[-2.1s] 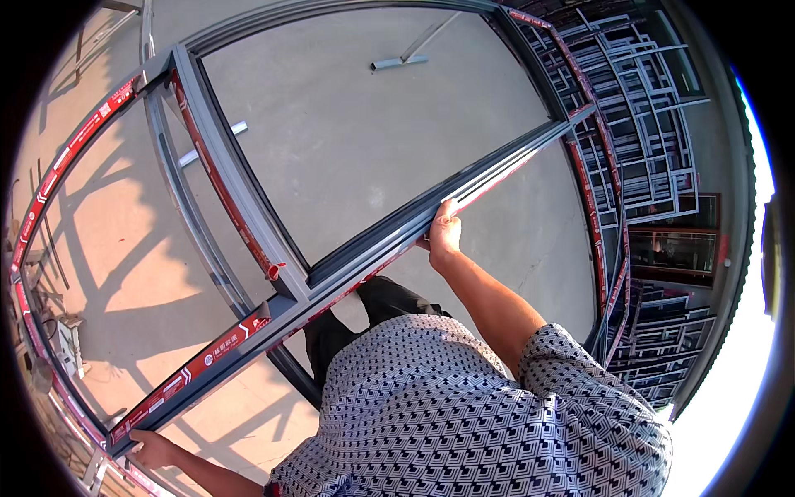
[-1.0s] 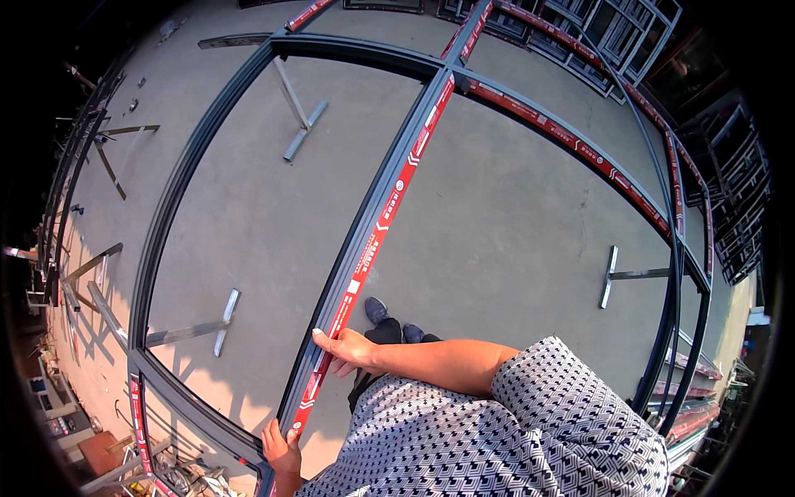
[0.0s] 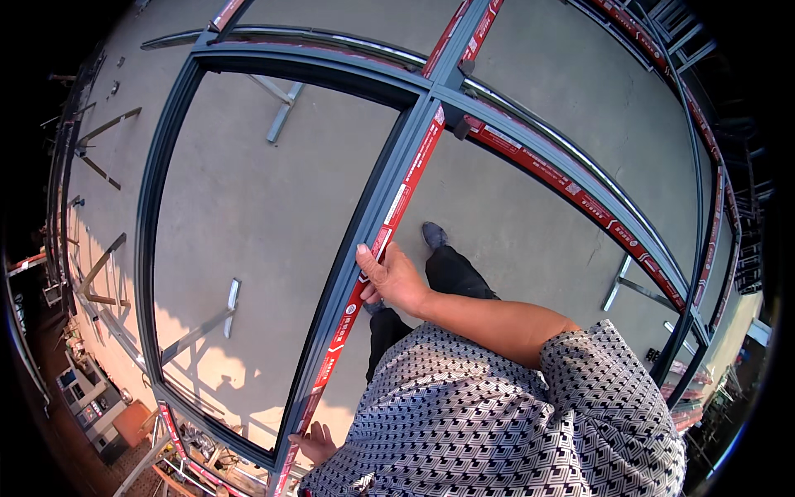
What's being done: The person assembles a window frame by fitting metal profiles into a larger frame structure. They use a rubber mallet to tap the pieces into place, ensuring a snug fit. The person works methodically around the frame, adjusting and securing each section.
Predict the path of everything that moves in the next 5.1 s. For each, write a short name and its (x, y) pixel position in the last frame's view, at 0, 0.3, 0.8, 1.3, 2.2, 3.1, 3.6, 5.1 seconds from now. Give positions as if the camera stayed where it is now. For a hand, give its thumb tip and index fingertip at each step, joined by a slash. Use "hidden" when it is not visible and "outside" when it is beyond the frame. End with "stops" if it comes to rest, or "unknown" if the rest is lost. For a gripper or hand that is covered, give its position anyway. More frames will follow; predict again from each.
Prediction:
large grey metal window frame with red tape: (352, 283) (339, 308) (349, 318) (357, 307) (355, 303) (355, 297) (356, 286) (352, 269)
left hand: (284, 438)/(301, 427) (283, 430)/(294, 414) (281, 425)/(294, 417) (282, 430)/(296, 419) (284, 422)/(296, 410) (294, 411)/(298, 403) (295, 370)/(272, 381) (365, 279)/(333, 267)
right hand: (358, 246)/(369, 263) (349, 264)/(365, 277) (361, 251)/(374, 256) (377, 221)/(389, 232) (377, 225)/(386, 228) (376, 225)/(388, 236) (379, 210)/(388, 225) (375, 204)/(382, 219)

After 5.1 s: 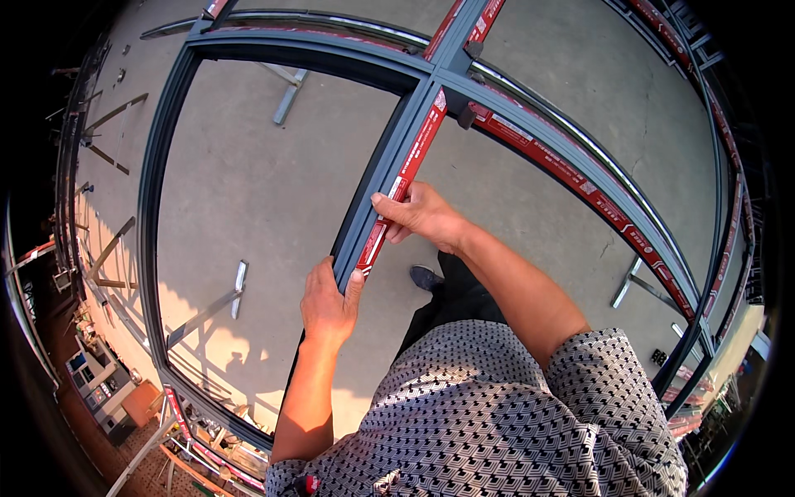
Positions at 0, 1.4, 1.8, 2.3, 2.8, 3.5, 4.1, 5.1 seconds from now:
large grey metal window frame with red tape: (348, 263) (348, 260) (351, 255) (357, 253) (359, 242) (364, 239) (367, 228) (351, 283)
left hand: (362, 273)/(330, 259) (369, 276)/(331, 250) (373, 265)/(338, 248) (373, 263)/(341, 254) (372, 263)/(342, 254) (373, 265)/(344, 258) (373, 260)/(343, 257) (343, 329)/(313, 325)
right hand: (371, 196)/(380, 211) (371, 209)/(379, 210) (371, 207)/(381, 210) (399, 182)/(418, 174) (375, 162)/(397, 158) (381, 161)/(394, 156) (375, 150)/(393, 151) (359, 174)/(379, 179)

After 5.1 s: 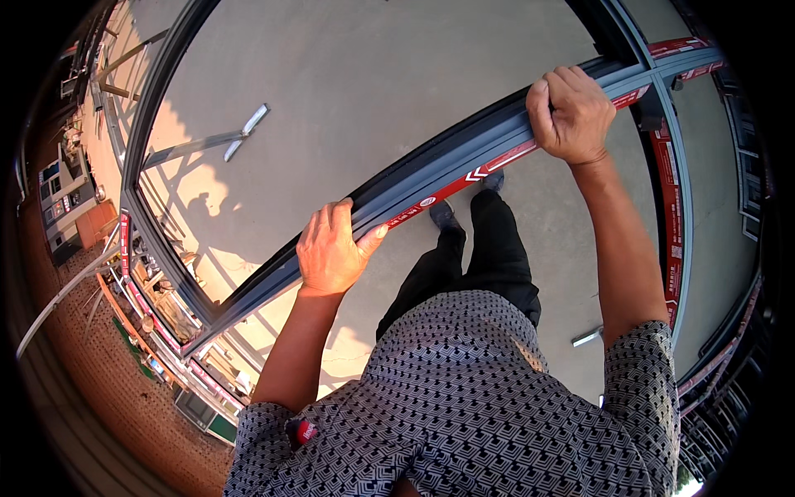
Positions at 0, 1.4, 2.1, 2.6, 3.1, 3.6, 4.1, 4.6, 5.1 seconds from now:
large grey metal window frame with red tape: (441, 180) (296, 250) (290, 257) (271, 271) (250, 300) (245, 305) (255, 295) (252, 296) (236, 312)
left hand: (386, 226)/(346, 203) (358, 232)/(327, 227) (279, 280)/(261, 284) (268, 282)/(259, 277) (212, 311)/(204, 309) (211, 314)/(211, 311) (232, 303)/(233, 302) (224, 299)/(232, 310) (225, 303)/(225, 307)
right hand: (538, 81)/(550, 101) (333, 187)/(358, 190) (353, 176)/(386, 179) (262, 245)/(284, 244) (266, 246)/(289, 249) (265, 252)/(290, 257) (262, 259)/(287, 263) (258, 261)/(286, 259) (229, 290)/(241, 294)

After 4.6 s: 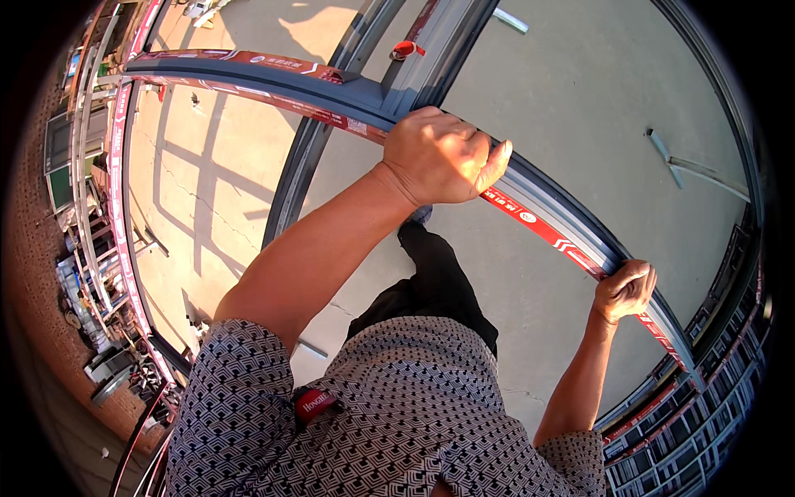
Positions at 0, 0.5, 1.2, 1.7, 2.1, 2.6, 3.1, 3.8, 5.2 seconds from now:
large grey metal window frame with red tape: (584, 242) (571, 235) (562, 213) (553, 217) (550, 222) (552, 228) (523, 198) (493, 170) (485, 157)
left hand: (495, 142)/(464, 159) (499, 152)/(480, 149) (387, 81)/(377, 93) (395, 85)/(380, 101) (404, 87)/(388, 103) (413, 89)/(398, 102) (394, 97)/(368, 99) (276, 64)/(265, 61) (281, 62)/(284, 69)
right hand: (644, 261)/(623, 270) (551, 172)/(545, 197) (561, 192)/(544, 212) (445, 170)/(480, 139) (442, 173)/(477, 133) (399, 148)/(405, 86) (402, 147)/(416, 92) (404, 152)/(423, 97) (396, 159)/(419, 106)

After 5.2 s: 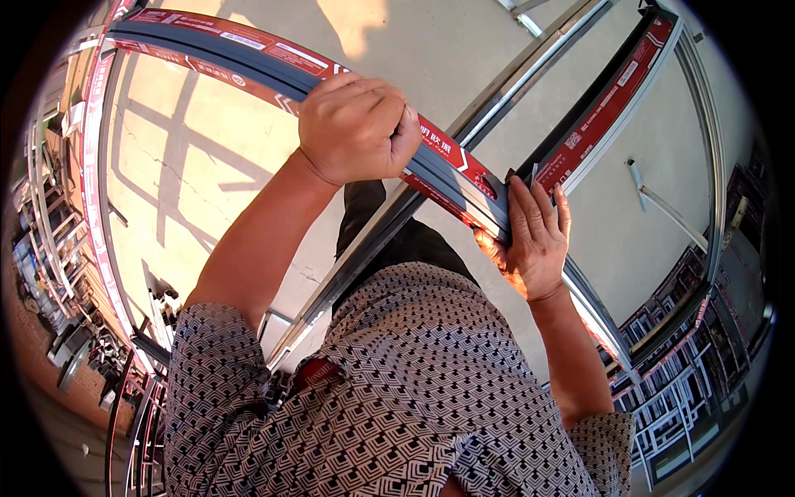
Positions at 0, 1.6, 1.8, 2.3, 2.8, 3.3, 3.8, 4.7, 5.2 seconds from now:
large grey metal window frame with red tape: (581, 298) (552, 273) (560, 269) (547, 261) (540, 293) (558, 281) (573, 294) (568, 284) (564, 283)
left hand: (400, 101)/(398, 109) (426, 117)/(412, 119) (438, 118)/(419, 120) (301, 32)/(285, 45) (229, 17)/(228, 22) (331, 76)/(278, 83) (338, 83)/(358, 115) (314, 84)/(347, 93) (315, 81)/(347, 87)
right hand: (482, 227)/(513, 188) (443, 174)/(486, 152) (450, 180)/(493, 156) (464, 189)/(505, 157) (459, 191)/(500, 158) (437, 184)/(484, 150) (453, 191)/(497, 156) (530, 265)/(568, 256) (525, 266)/(550, 254)

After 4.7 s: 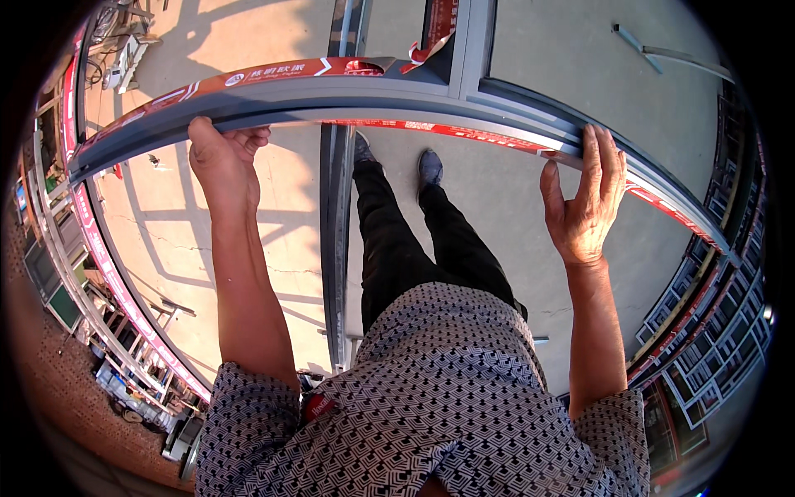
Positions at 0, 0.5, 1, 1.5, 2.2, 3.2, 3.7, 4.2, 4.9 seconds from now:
large grey metal window frame with red tape: (602, 155) (597, 153) (601, 151) (613, 153) (613, 173) (627, 167) stops
left hand: (202, 112)/(239, 99) (199, 109)/(236, 95) (201, 114)/(226, 117) (387, 129)/(356, 48) (400, 146)/(363, 69) (405, 87)/(384, 45) unknown
right hand: (553, 164)/(586, 125) (548, 170)/(561, 132) (540, 165)/(565, 123) (487, 146)/(525, 90) (465, 152)/(503, 96) (484, 155)/(518, 109) (503, 166)/(526, 121) (503, 166)/(525, 116) (506, 105)/(526, 11)

